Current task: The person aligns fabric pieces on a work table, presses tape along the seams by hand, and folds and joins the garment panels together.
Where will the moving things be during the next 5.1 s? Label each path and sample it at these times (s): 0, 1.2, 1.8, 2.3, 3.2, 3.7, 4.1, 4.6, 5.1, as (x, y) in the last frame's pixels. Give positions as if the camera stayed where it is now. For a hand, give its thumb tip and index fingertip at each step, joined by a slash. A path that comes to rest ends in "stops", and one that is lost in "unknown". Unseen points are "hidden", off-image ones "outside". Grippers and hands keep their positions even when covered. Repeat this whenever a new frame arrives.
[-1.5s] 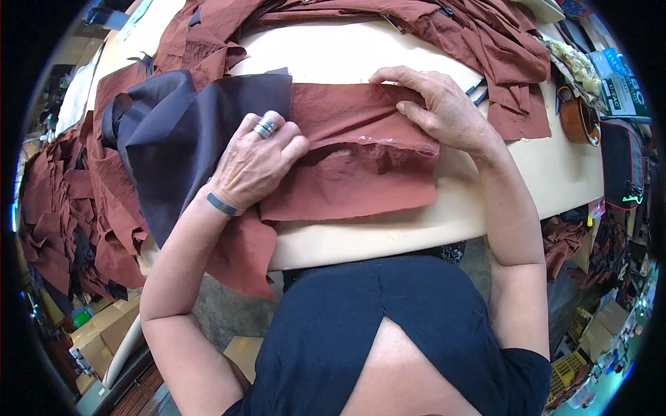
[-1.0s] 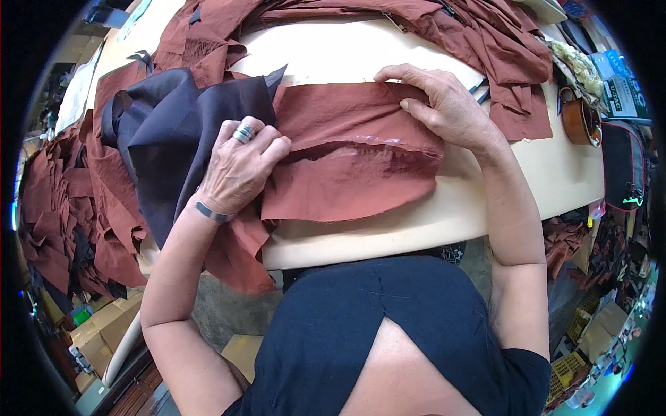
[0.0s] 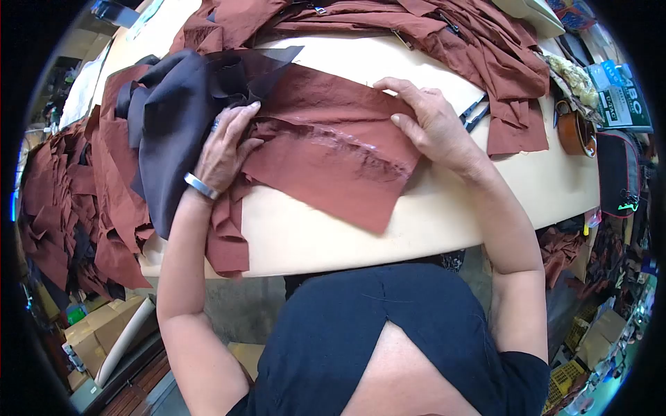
rust-brown garment with dark lining: (260, 130) (245, 127) (243, 123) (251, 119) (257, 120) stops
left hand: (256, 142)/(256, 103) (253, 150)/(252, 143) (248, 156)/(245, 137) (268, 166)/(265, 136) (331, 200)/(345, 181) (344, 220)/(363, 203) (344, 217)/(364, 196) (349, 213)/(365, 195) (365, 174)/(375, 135)
right hand: (397, 118)/(378, 88) (354, 97)/(328, 66) (334, 85)/(309, 57) (368, 105)/(340, 69) (376, 110)/(357, 73) (376, 110)/(358, 74) (375, 109)/(358, 74) (380, 107)/(361, 71) (383, 104)/(366, 70)

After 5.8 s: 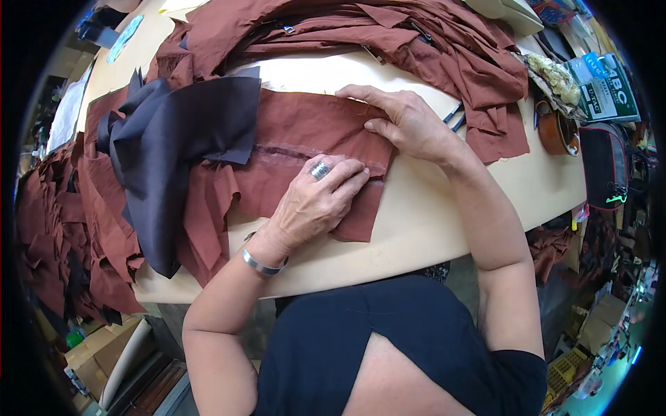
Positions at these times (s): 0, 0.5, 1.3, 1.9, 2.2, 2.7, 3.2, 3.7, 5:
left hand: (345, 195)/(368, 174) (350, 212)/(377, 196) (331, 192)/(346, 165) (332, 199)/(351, 166) (327, 192)/(342, 161) (324, 186)/(331, 163) (311, 184)/(321, 154) (313, 184)/(318, 157) (303, 189)/(316, 163)
right hand: (369, 126)/(341, 93) (369, 124)/(343, 92) (365, 121)/(340, 85) (366, 124)/(342, 91) (365, 123)/(342, 91) (361, 120)/(334, 88) (343, 115)/(320, 84) (342, 110)/(318, 86) (373, 170)/(338, 101)

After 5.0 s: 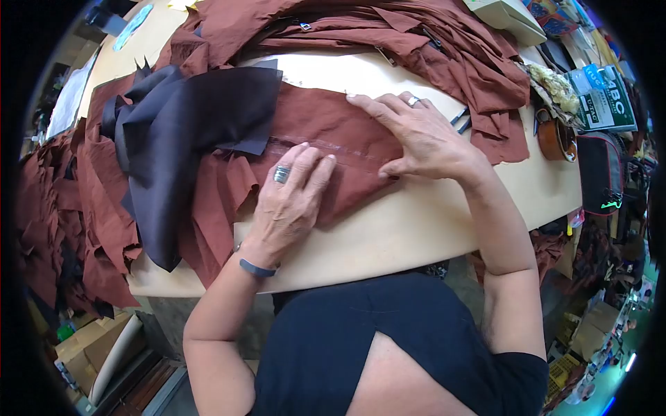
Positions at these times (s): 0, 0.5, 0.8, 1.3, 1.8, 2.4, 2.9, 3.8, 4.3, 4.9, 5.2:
left hand: (314, 182)/(329, 156) (303, 187)/(312, 161) (307, 187)/(315, 166) (315, 195)/(329, 183) (302, 192)/(313, 166) (306, 191)/(317, 176) (309, 197)/(327, 183) (293, 191)/(312, 172) (298, 193)/(310, 175) (296, 188)/(303, 172) (303, 195)/(312, 183)
right hand: (382, 166)/(353, 97) (332, 108)/(310, 73) (333, 106)/(309, 74) (332, 106)/(308, 75) (348, 112)/(322, 75) (340, 108)/(319, 76) (338, 142)/(319, 78) (336, 122)/(322, 69) (332, 105)/(308, 65) (331, 106)/(310, 72) (333, 150)/(308, 77)

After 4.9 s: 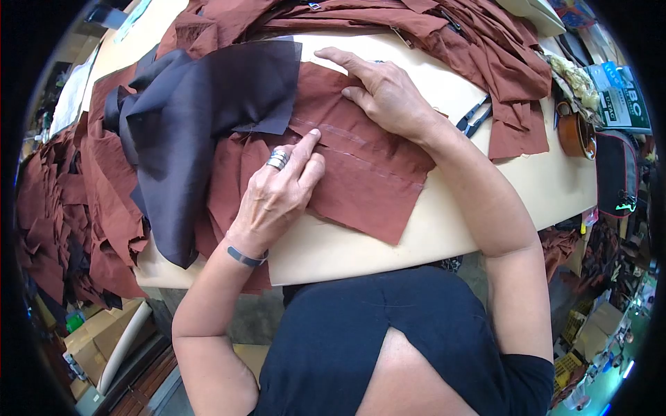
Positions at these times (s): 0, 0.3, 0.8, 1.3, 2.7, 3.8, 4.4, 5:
rust-brown garment with dark lining: (268, 131) (268, 132) (269, 133) (265, 132) (263, 133) (256, 134) stops
left hand: (306, 176)/(314, 159) (314, 184)/(324, 172) (314, 184)/(324, 169) (288, 173)/(308, 150) (274, 160)/(290, 146) (250, 115)/(248, 110) (247, 113)/(243, 106) (240, 102)/(237, 100)
right hand: (344, 89)/(321, 53) (347, 136)/(319, 58) (422, 175)/(387, 99) (330, 81)/(304, 37) (322, 124)/(279, 96) (319, 155)/(287, 149) (313, 154)/(286, 150) (313, 156)/(284, 149)

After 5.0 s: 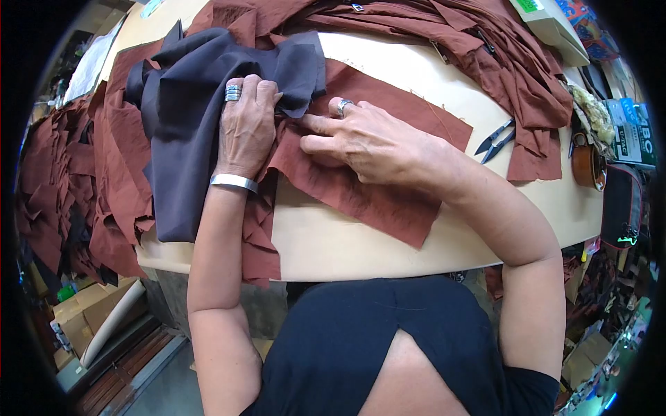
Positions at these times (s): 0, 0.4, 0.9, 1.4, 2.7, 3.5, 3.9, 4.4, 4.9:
rust-brown garment with dark lining: (286, 125) (286, 124) (282, 126) (283, 121) (293, 131) (291, 152) (296, 145) (282, 150) (305, 163)
left hand: (275, 92)/(272, 90) (277, 95)/(273, 92) (256, 121)/(247, 107) (254, 104)/(266, 89) (304, 162)/(294, 117) (322, 160)/(337, 162) (357, 188)/(353, 172) (323, 212)/(310, 147) (290, 165)/(302, 118)
right hand: (342, 156)/(315, 146) (331, 157)/(303, 141) (333, 159)/(304, 140) (335, 156)/(303, 139) (448, 201)/(434, 183) (388, 44)/(386, 24) (392, 27)/outside (543, 40)/(530, 10) (353, 88)/outside

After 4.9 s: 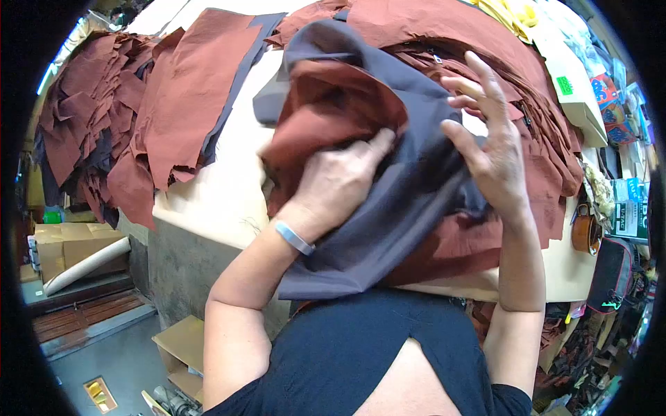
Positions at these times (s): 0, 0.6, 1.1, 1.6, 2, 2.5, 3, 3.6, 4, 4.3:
rust-brown garment with dark lining: (385, 166) (377, 171) (360, 171) (397, 182) (410, 140) (418, 88) (440, 96) (426, 88) (436, 86) (432, 79)
left hand: (362, 167)/(385, 133) (195, 100)/(208, 82) (181, 105)/(206, 80) (266, 168)/(254, 127) (303, 80)/(309, 46) (370, 113)/(382, 74) (334, 30)/(331, 27) (381, 61)/(377, 33) (349, 72)/(352, 55) (330, 59)/(333, 42)
right hand: (442, 124)/(468, 56) (459, 180)/(448, 127) (460, 181)/(447, 134) (411, 273)/(389, 235) (522, 88)/(515, 57) (465, 153)/(461, 111) (597, 167)/(622, 145) (501, 133)/(504, 93) (528, 125)/(540, 81) (535, 107)/(532, 63)

